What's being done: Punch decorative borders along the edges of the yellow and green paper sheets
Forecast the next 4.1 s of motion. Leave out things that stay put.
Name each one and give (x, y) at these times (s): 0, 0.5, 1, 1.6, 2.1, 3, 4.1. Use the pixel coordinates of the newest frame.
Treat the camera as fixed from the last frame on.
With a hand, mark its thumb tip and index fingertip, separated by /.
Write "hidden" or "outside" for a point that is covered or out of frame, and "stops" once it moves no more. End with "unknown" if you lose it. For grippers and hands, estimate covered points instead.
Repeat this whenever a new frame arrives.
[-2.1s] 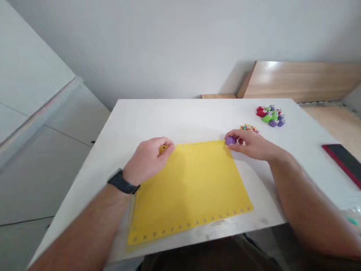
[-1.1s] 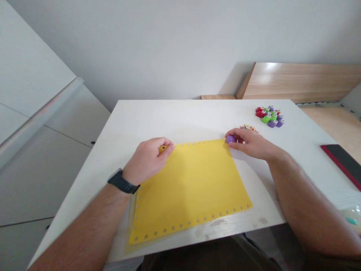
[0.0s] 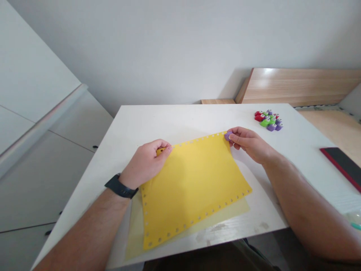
small purple craft punch: (228, 136) (238, 130) (249, 128) (246, 129) (243, 133) (237, 141) (236, 143)
right hand: (229, 136)/(227, 137) (241, 128)/(238, 129) (248, 120)/(247, 129) (243, 128)/(244, 131) (240, 131)/(243, 134) (234, 135)/(240, 142) (235, 145)/(238, 142)

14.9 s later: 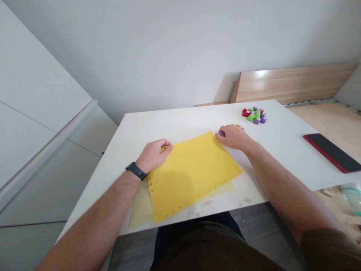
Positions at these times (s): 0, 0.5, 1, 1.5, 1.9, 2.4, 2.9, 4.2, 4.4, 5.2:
small purple craft punch: (222, 133) (221, 134) (222, 133) (221, 130) (219, 128) (216, 130) (218, 129) stops
right hand: (218, 134)/(221, 136) (218, 134)/(221, 136) (218, 135)/(221, 137) (218, 132)/(220, 131) (216, 129)/(218, 127) (214, 128)/(216, 127) (216, 130)/(216, 125) (217, 126)/(218, 125) (217, 126)/(218, 125) (216, 125)/(218, 122)

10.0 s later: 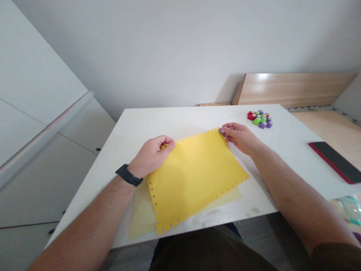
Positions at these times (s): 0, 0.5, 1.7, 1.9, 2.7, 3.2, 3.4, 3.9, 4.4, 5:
bright yellow paper sheet with punched border: (193, 169) (196, 171) (221, 204) (222, 206) (217, 206) stops
small purple craft punch: (222, 132) (222, 132) (211, 140) (202, 145) (199, 150) stops
left hand: (178, 144)/(176, 147) (180, 146)/(178, 150) (198, 176)/(193, 177) (195, 164)/(190, 164) (195, 157)/(193, 162) stops
right hand: (222, 129)/(224, 128) (222, 130)/(222, 128) (209, 143)/(207, 136) (203, 149)/(199, 143) (199, 156)/(193, 148) (198, 156)/(192, 148) (198, 156)/(191, 148) (198, 155)/(192, 148) stops

